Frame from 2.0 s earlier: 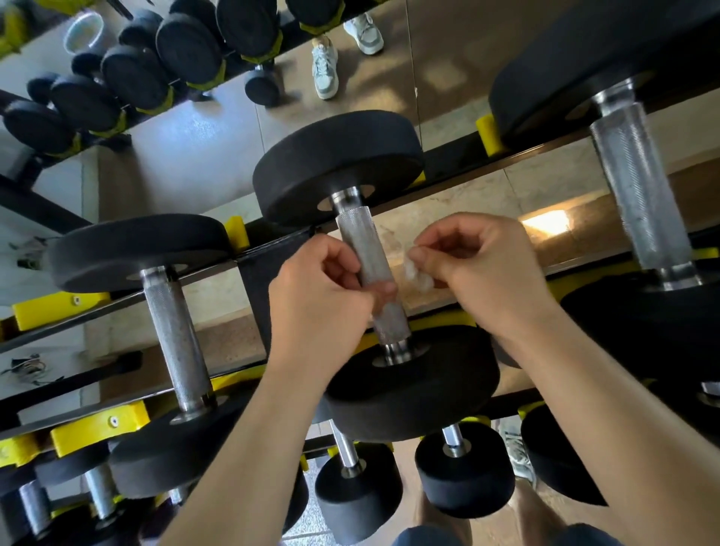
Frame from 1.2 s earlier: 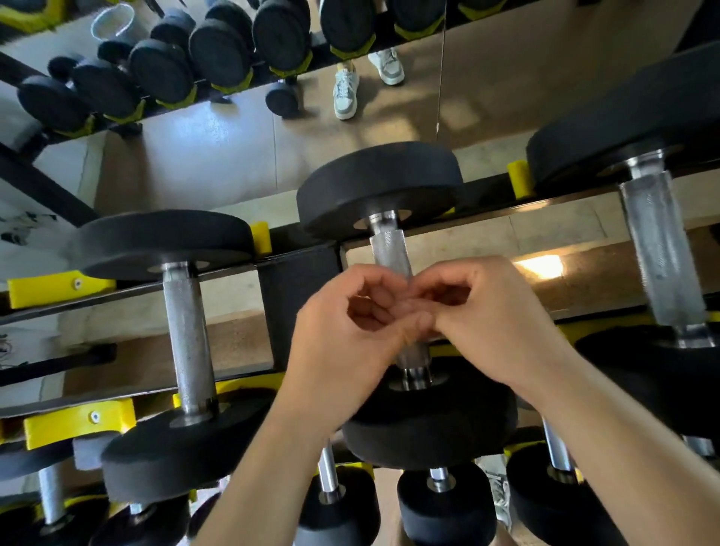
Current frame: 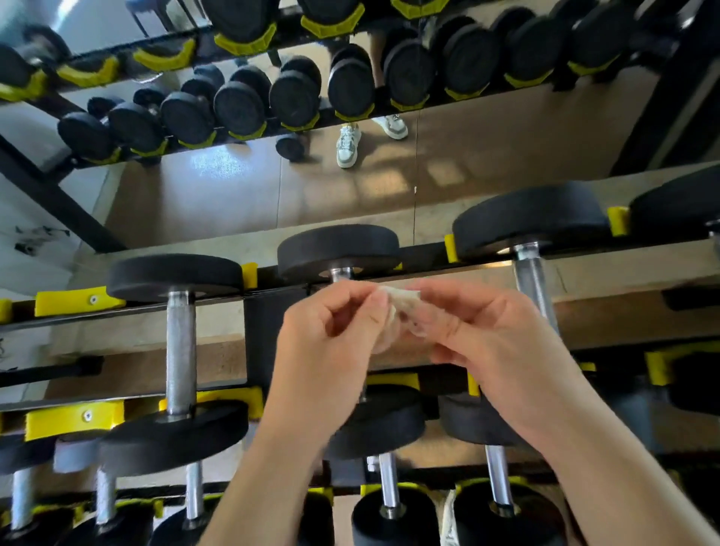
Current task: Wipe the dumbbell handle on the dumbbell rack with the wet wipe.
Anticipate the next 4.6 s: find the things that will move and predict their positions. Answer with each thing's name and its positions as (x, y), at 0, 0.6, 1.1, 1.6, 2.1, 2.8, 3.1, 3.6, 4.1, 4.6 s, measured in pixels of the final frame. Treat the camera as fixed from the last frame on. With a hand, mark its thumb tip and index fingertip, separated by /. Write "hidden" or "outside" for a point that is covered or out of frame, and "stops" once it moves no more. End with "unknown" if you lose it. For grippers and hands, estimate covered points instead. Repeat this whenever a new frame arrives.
white wet wipe: (397, 308) (627, 436) outside (592, 371) (543, 271) (513, 270) (519, 265) (532, 257) (547, 299) (538, 270)
left hand: (384, 293)/(403, 293) (635, 477)/(661, 477) outside (610, 364)/(614, 364) (552, 319)/(553, 305) (520, 296)/(531, 273) (518, 300)/(541, 263) (534, 298)/(542, 264) (541, 300)/(539, 262) (550, 316)/(551, 272)
right hand: (420, 317)/(397, 280) (638, 402)/(619, 363) outside/(711, 345) (607, 379)/(594, 366) (553, 267)/(545, 250) (530, 274)/(510, 268) (543, 273)/(523, 264) (549, 262)/(536, 250) (558, 303)/(543, 303) (551, 278)/(543, 275)

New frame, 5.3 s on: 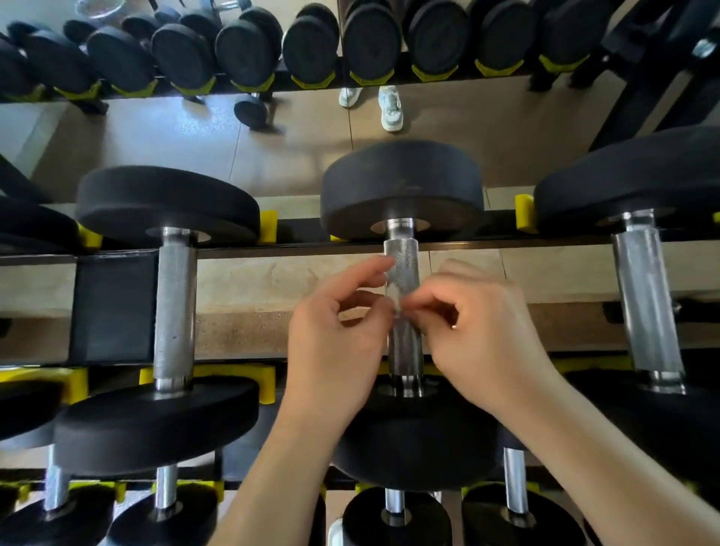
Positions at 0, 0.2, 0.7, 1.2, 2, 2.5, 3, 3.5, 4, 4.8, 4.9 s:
white wet wipe: (397, 304) (394, 275) (394, 296) (388, 240) (402, 235) (399, 227) (393, 229) (407, 281) (433, 337) (412, 304) (409, 302)
left hand: (389, 298)/(398, 256) (395, 288)/(397, 259) (384, 315)/(391, 285) (398, 258)/(405, 244) (399, 234)/(396, 272) (391, 235)/(390, 266) (404, 219)/(401, 237) (397, 279)/(402, 279) (434, 355)/(437, 342) (411, 300)/(422, 295) (399, 299)/(411, 291)
right hand: (404, 305)/(396, 307) (403, 273)/(396, 273) (405, 290)/(403, 296) (404, 240)/(404, 231) (419, 239)/(411, 229) (420, 230)/(409, 221) (417, 232)/(412, 217) (409, 281)/(407, 275) (431, 334)/(424, 332) (400, 330)/(403, 289) (389, 310)/(398, 281)

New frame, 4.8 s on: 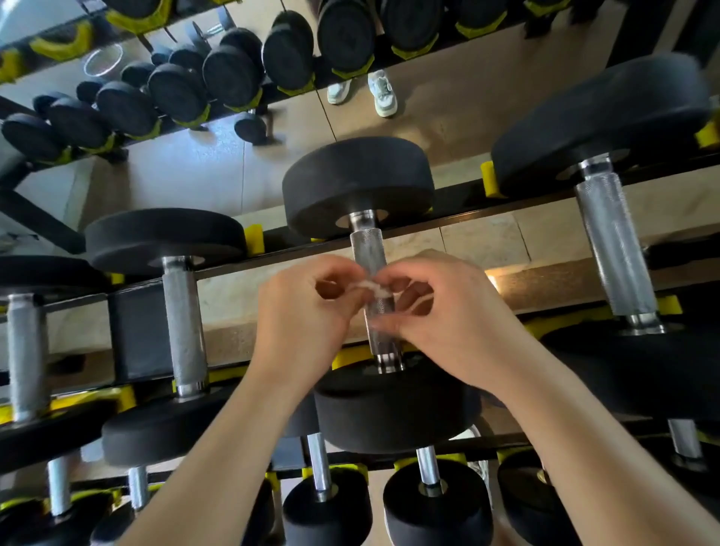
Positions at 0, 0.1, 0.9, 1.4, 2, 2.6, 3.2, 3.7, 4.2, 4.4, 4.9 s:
white wet wipe: (374, 289) (375, 287) (388, 295) (384, 335) (372, 291) (374, 311) (388, 296) (372, 242) (382, 321) stops
left hand: (375, 285)/(378, 280) (366, 286)/(370, 278) (371, 301)/(371, 285) (375, 330)/(372, 334) (362, 293)/(365, 293) (364, 332)/(361, 320) (387, 367)/(365, 322) (413, 409)/(318, 331) (418, 386)/(308, 330) (377, 385)/(321, 344) (338, 409)/(301, 356)
right hand: (365, 314)/(366, 277) (355, 298)/(362, 270) (375, 290)/(372, 289) (369, 329)/(364, 323) (360, 300)/(356, 291) (361, 322)/(352, 301) (353, 316)/(354, 294) (361, 247)/(358, 245) (364, 325)/(365, 319) (351, 315)/(358, 308) (363, 335)/(361, 325)

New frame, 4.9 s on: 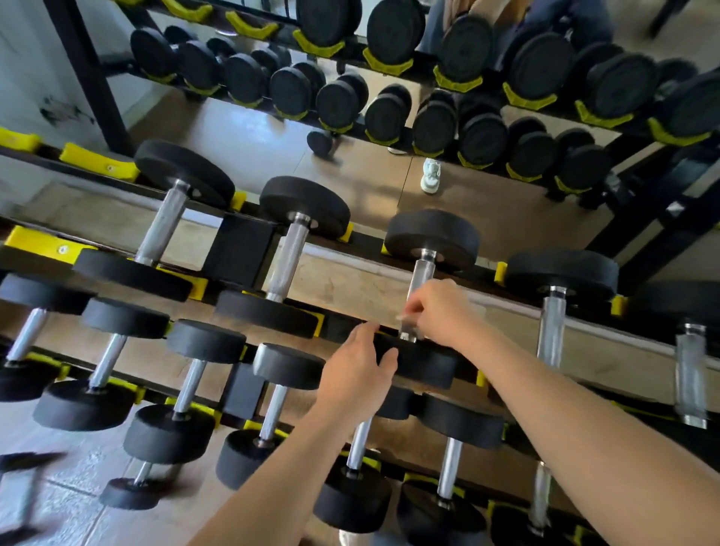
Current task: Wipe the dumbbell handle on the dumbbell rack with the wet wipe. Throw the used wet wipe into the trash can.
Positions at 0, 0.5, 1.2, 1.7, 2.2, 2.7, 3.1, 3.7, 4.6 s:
white wet wipe: (405, 320) (345, 279) outside hidden outside outside hidden hidden hidden
left hand: (395, 339)/(377, 307) (343, 281)/(343, 270) outside unknown
right hand: (405, 316)/(404, 311) (341, 275)/(325, 276) outside unknown

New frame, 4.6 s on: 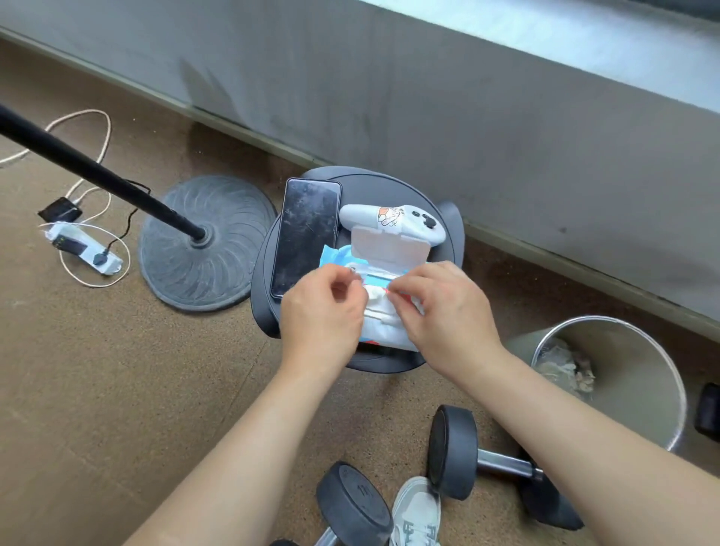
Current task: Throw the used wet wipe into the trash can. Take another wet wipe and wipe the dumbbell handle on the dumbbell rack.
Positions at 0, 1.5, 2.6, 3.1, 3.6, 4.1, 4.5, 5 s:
blue and white wet wipe pack with flip lid: (372, 302) (379, 297) (425, 376) (425, 376) hidden hidden hidden hidden
left hand: (356, 280)/(361, 283) (338, 357)/(365, 311) unknown
right hand: (389, 293)/(391, 295) (423, 323)/(403, 308) unknown

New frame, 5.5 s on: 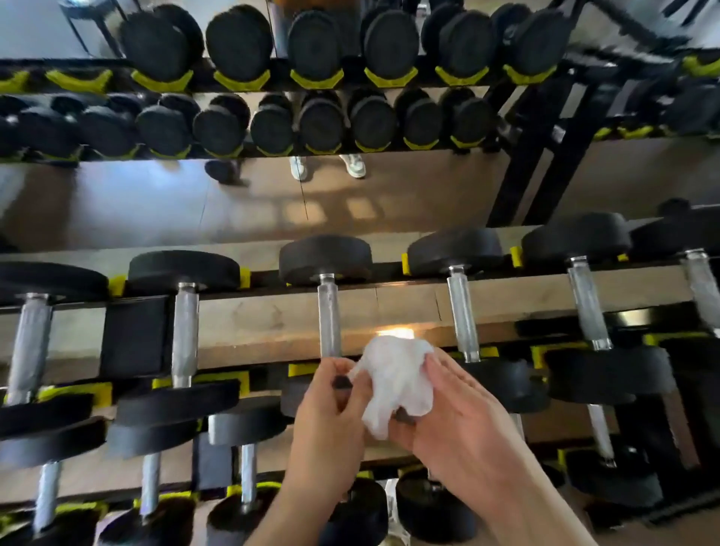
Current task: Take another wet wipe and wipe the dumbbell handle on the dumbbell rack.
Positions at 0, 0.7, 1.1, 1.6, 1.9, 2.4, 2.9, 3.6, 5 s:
white wet wipe: (394, 381) (472, 291) (467, 284) (472, 302) (470, 295) (464, 293) (466, 282) (464, 273) (454, 297)
left hand: (369, 365)/(373, 373) (455, 340)/(464, 335) (453, 326)/(464, 321) (469, 301)/(467, 287) (456, 279)/(456, 278) (458, 281)/(458, 274) (465, 275)/(463, 280) (463, 297)/(460, 274) (470, 303)/(458, 311)
right hand: (419, 354)/(383, 351) (467, 294)/(464, 279) (466, 281)/(463, 269) (460, 297)/(456, 291) (480, 292)/(473, 276) (469, 283)/(462, 270) (470, 274)/(464, 268) (462, 284)/(458, 278) (484, 311)/(477, 290)

